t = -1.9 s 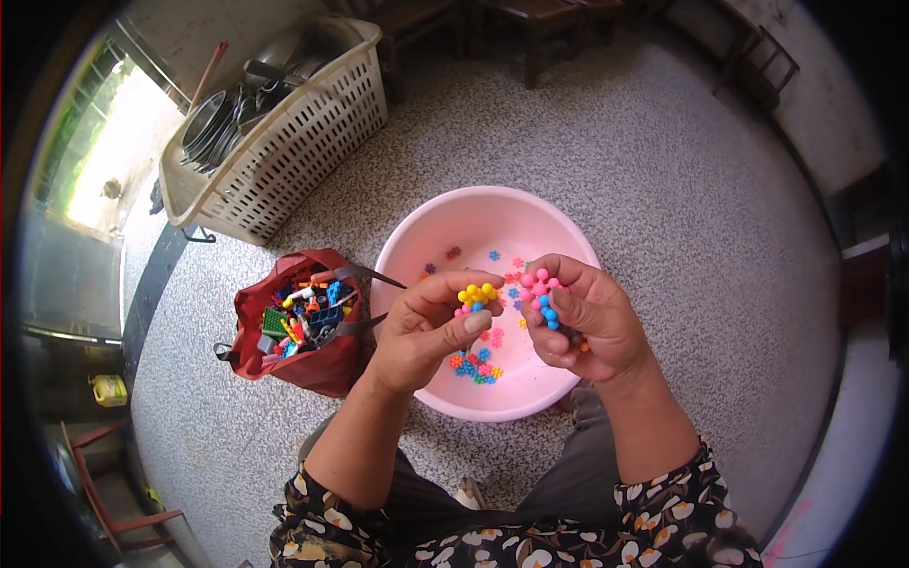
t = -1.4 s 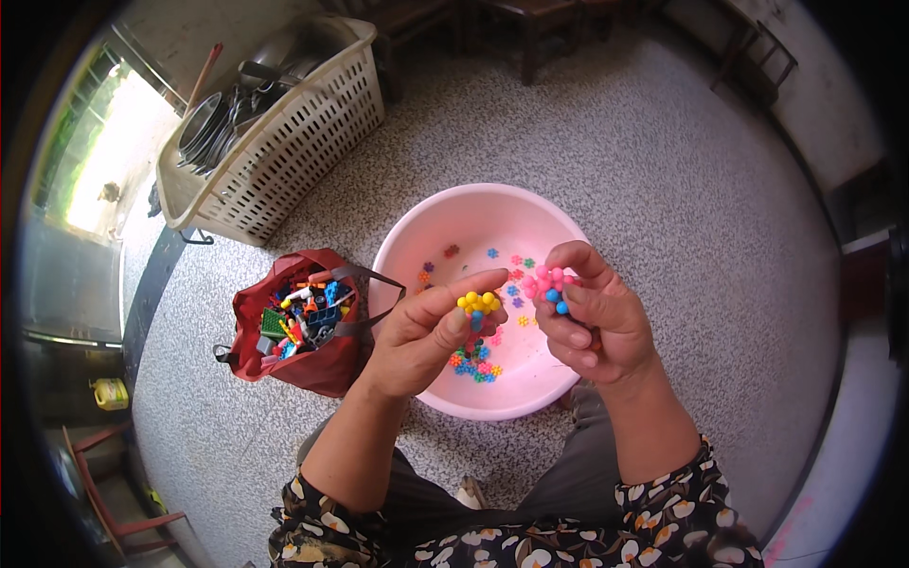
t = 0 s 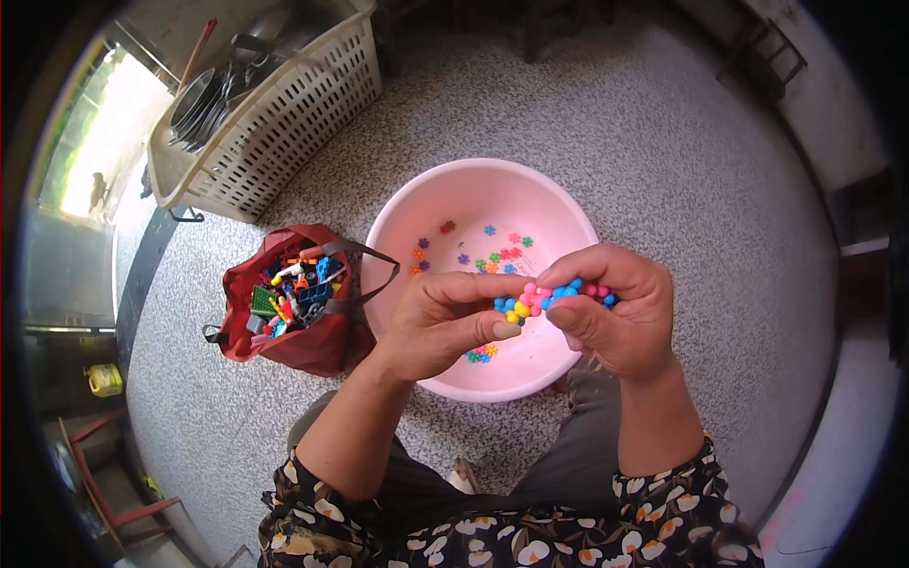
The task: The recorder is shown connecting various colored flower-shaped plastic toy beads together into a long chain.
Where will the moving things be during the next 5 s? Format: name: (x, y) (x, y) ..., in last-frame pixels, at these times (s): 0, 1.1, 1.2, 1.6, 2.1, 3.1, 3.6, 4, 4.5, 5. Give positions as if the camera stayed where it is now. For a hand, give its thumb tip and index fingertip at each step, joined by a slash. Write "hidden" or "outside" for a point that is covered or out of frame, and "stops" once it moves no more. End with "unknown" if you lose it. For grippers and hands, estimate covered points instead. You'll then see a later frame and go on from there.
chain of colored flower beads: (511, 308) (481, 292) (485, 296) (486, 305) (482, 290) (500, 300) (499, 299) (493, 287) (494, 292) (502, 302)
pink flower bead: (535, 298) (478, 288) (483, 296) (483, 305) (475, 291) (502, 300) (496, 299) (478, 294) hidden hidden
blue flower bead: (562, 294) (480, 280) (488, 288) (501, 301) (490, 282) (521, 302) (515, 300) (496, 292) stops
pink flower bead: (596, 291) (555, 255) (547, 257) (542, 258) (545, 263) (533, 288) (524, 284) (500, 274) (494, 285) (511, 301)
blue flower bead: (609, 300) (572, 283) (572, 283) (574, 293) (578, 296) (587, 304) (584, 291) (555, 239) (565, 245) (575, 262)
orange flower bead: hidden (582, 304) (579, 305) (583, 317) hidden hidden hidden (588, 293) (593, 307) (600, 316)
left hand: (514, 329)/(529, 287) (460, 304)/(498, 272) (475, 310)/(498, 281) (500, 336)/(512, 286) (496, 322)/(503, 255) (521, 326)/(526, 269) (513, 320)/(520, 267) (493, 314)/(512, 252) (490, 312)/(511, 250) (497, 323)/(523, 278)
right hand: (548, 313)/(549, 291) (562, 242)/(546, 225) (560, 241)/(542, 226) (558, 243)/(535, 229) (552, 261)/(539, 251) (540, 291)/(540, 271) (533, 292)/(526, 274) (568, 236)/(549, 219) (577, 246)/(558, 226) (587, 256)/(570, 239)

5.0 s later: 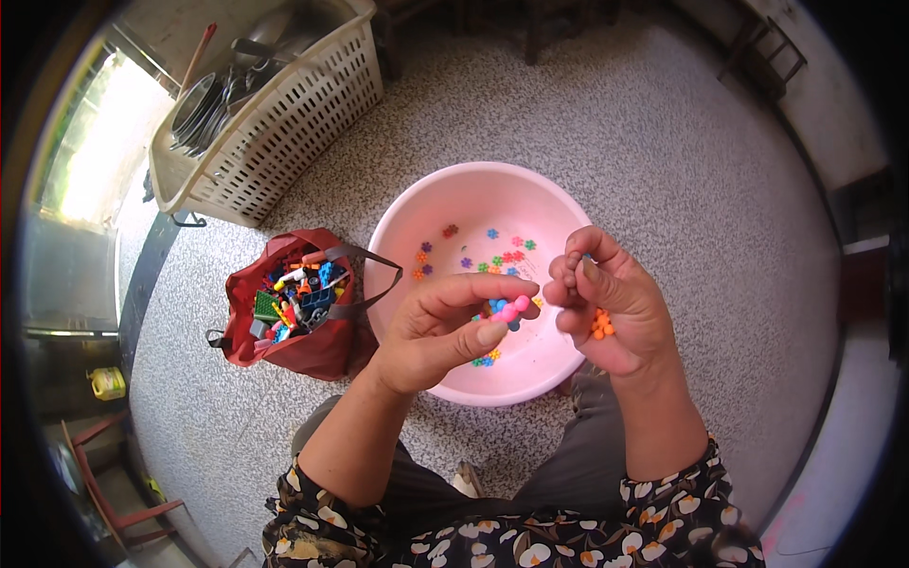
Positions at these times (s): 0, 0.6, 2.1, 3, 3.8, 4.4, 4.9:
chain of colored flower beads: (504, 311) (492, 310) (478, 319) (499, 309) (486, 297) (477, 295) (495, 305)
pink flower bead: (513, 310) (509, 307) hidden (501, 308) (478, 300) (469, 302) hidden
blue flower bead: (577, 269) (591, 295) (565, 255) (527, 297) (501, 288) (484, 286) (500, 301)
orange flower bead: (602, 324) hidden (596, 324) (591, 338) (578, 291) (568, 263) (564, 277)
left hand: (499, 332)/(525, 286) (505, 344)/(514, 283) (469, 317)/(501, 275) (511, 337)/(521, 281) (490, 320)/(503, 266) (476, 321)/(502, 264) (478, 313)/(510, 268)
right hand: (589, 264)/(572, 246) (556, 307)/(550, 275) (580, 256)/(560, 242) (538, 309)/(537, 274) (556, 272)/(541, 242) (587, 244)/(560, 240) (573, 296)/(560, 256)

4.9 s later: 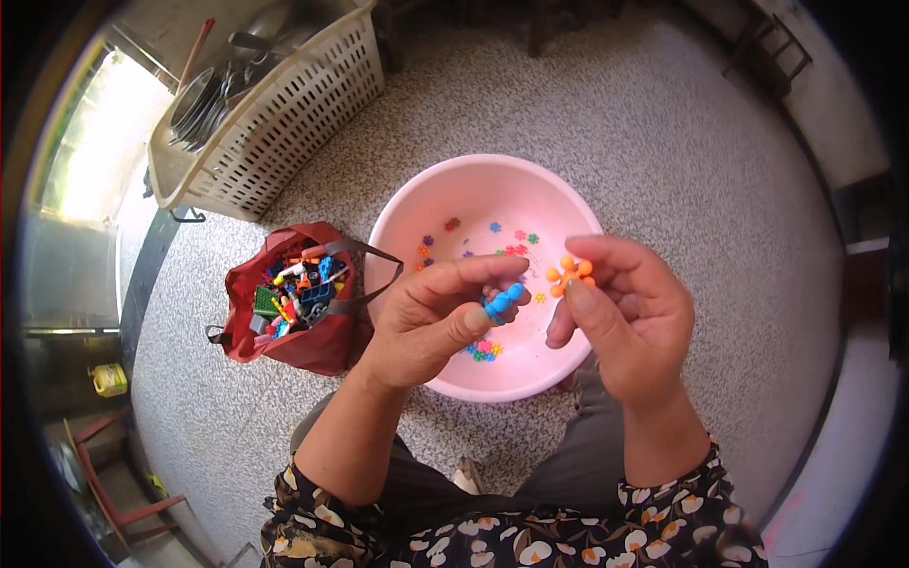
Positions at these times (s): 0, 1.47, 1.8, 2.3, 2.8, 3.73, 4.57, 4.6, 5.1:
chain of colored flower beads: (497, 304) (433, 288) (408, 253) (417, 249) (390, 281) (437, 279) (480, 307) (480, 307) (492, 310)
blue flower bead: (503, 300) (425, 256) (351, 263) (329, 267) hidden hidden (478, 312) (479, 313) (491, 316)
orange flower bead: (570, 275) (427, 233) (337, 273) (308, 270) (384, 275) (447, 256) (486, 297) (486, 295) (500, 299)
blue flower bead: hidden hidden hidden hidden hidden (522, 216) (548, 271) (559, 277) (561, 253)
left hand: (480, 312)/(513, 265) (406, 266)/(451, 215) (319, 293)/(370, 229) (288, 299)/(328, 237) (384, 296)/(406, 245) (439, 280)/(464, 235) (478, 333)/(495, 276) (480, 333)/(497, 277) (486, 338)/(515, 277)
right hand: (579, 295)/(566, 253) (519, 282)/(514, 271) (492, 346)/(489, 335) (468, 364)/(467, 355) (477, 336)/(483, 332) (536, 193)/(496, 202) (565, 246)/(549, 251) (575, 252)/(556, 258) (580, 256)/(563, 251)

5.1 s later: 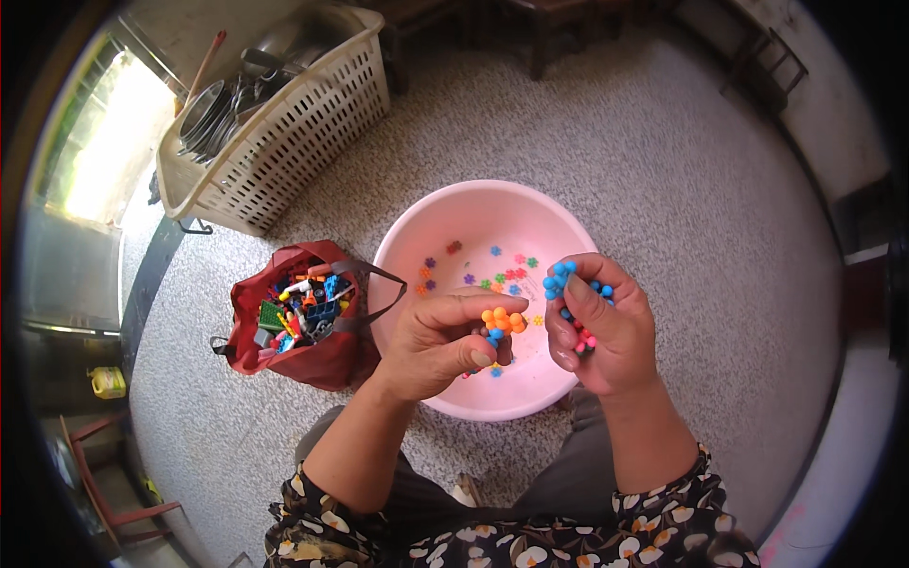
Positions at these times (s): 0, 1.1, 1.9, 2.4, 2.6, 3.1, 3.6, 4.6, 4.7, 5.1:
chain of colored flower beads: (496, 331) (509, 323) (510, 328) (488, 305) (478, 309) (469, 320) (488, 329) (512, 330) stops
orange flower bead: (503, 321) (524, 319) (523, 330) (492, 307) (482, 309) (472, 317) (481, 327) (507, 329) stops
blue flower bead: (560, 278) (550, 302) (527, 316) (492, 293) (478, 295) (471, 307) (501, 327) (525, 331) stops
red flower bead: (584, 341) hidden hidden (549, 287) (537, 279) (555, 267) (552, 281) (536, 322) (536, 322) (526, 318)
blue flower bead: (601, 291) (608, 332) (590, 362) (549, 314) (536, 300) (556, 294) (585, 287) (585, 342) (583, 343) (575, 346)
green flower bead: hidden hidden hidden (560, 325) (567, 336) (576, 326) (573, 343) hidden hidden hidden
left hand: (490, 356)/(517, 300) (518, 347)/(526, 292) (515, 342)/(528, 302) (490, 324)/(506, 258) (481, 326)/(503, 265) (452, 329)/(502, 267) (490, 361)/(511, 292) (520, 354)/(535, 303) (517, 353)/(533, 301) (514, 346)/(524, 302)
right hand: (577, 281)/(562, 276) (564, 315)/(567, 280) (550, 323)/(548, 305) (566, 257)/(545, 261) (564, 251)/(536, 269) (576, 248)/(542, 248) (564, 280)/(548, 272) (548, 328)/(548, 300) (548, 329)/(547, 301) (538, 326)/(536, 303)

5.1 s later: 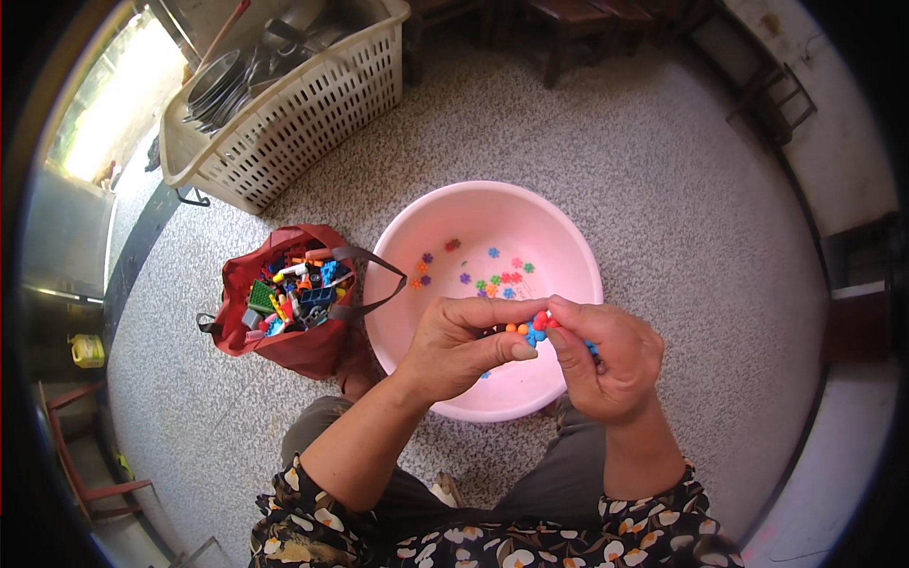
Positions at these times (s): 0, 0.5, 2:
chain of colored flower beads: (524, 331) (520, 311) (524, 322)
blue flower bead: (535, 334) (525, 314) (520, 322)
red flower bead: (544, 321) (531, 298) (538, 324)
blue flower bead: (592, 351) (593, 299) (561, 321)
left hand: (529, 348)/(540, 305) (525, 335)/(546, 281) (532, 351)/(548, 302)
right hand: (557, 329)/(559, 307) (608, 279)/(581, 254) (562, 331)/(569, 300)

